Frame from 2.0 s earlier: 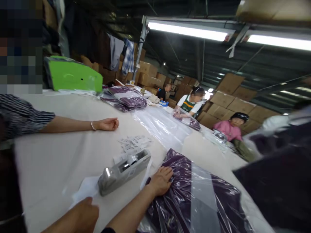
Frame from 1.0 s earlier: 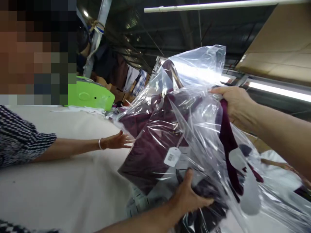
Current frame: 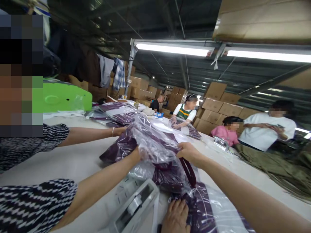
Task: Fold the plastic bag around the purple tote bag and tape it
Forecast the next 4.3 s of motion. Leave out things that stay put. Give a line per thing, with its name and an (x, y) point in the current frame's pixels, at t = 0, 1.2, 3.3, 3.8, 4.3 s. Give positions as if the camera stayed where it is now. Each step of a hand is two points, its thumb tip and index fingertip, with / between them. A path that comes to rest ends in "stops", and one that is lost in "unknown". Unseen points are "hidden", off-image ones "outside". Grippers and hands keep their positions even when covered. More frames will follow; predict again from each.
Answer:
purple tote bag in clear plastic bag: (216, 210) (216, 210) hidden outside outside
bunch of purple tote bags in clear plastic: (151, 152) (176, 144) stops
left hand: (191, 227)/(188, 205) (185, 223)/(186, 206) unknown
right hand: (179, 155)/(175, 151) outside unknown

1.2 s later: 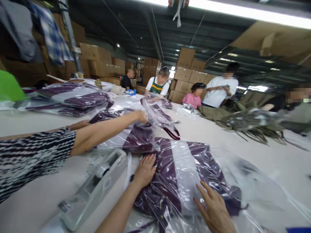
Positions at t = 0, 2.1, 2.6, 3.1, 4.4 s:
purple tote bag in clear plastic bag: (184, 176) hidden (183, 178) (179, 166) (176, 159)

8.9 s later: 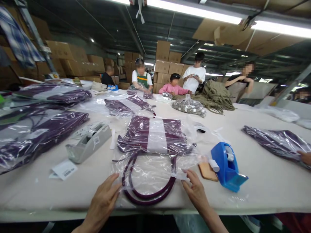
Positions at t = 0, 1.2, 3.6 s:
left hand: (118, 189)/(121, 184) (139, 207)/(148, 193) (148, 198)/(152, 195)
right hand: (184, 179)/(181, 171) (145, 216)/(139, 218) (222, 180)/(219, 172)

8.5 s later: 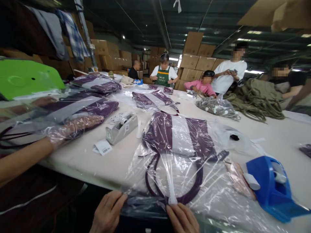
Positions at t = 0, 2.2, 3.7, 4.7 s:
purple tote bag in clear plastic bag: (181, 144) (185, 140) (183, 137) (184, 135)
left hand: (118, 200)/(128, 196) (152, 176)/(145, 188) (157, 147)/(153, 150) (177, 150)/(179, 150)
right hand: (175, 219)/(166, 207) (154, 202)/(151, 180) (183, 151)/(184, 156) (183, 148)/(183, 151)

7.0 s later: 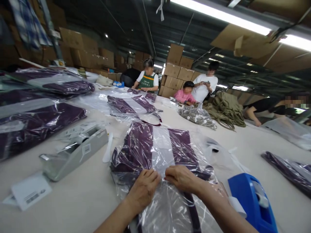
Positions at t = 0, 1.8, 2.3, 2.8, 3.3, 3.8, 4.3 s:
purple tote bag in clear plastic bag: (163, 155) (166, 161) (165, 162) (174, 164) (174, 166) (163, 157) (162, 155)
left hand: (153, 184)/(161, 178) (181, 187)/(186, 178) (199, 191)/(206, 192) (200, 194)/(207, 188) (157, 186)/(165, 184) (155, 184)/(163, 182) (153, 185)/(162, 179)
right hand: (166, 177)/(167, 181) outside unknown

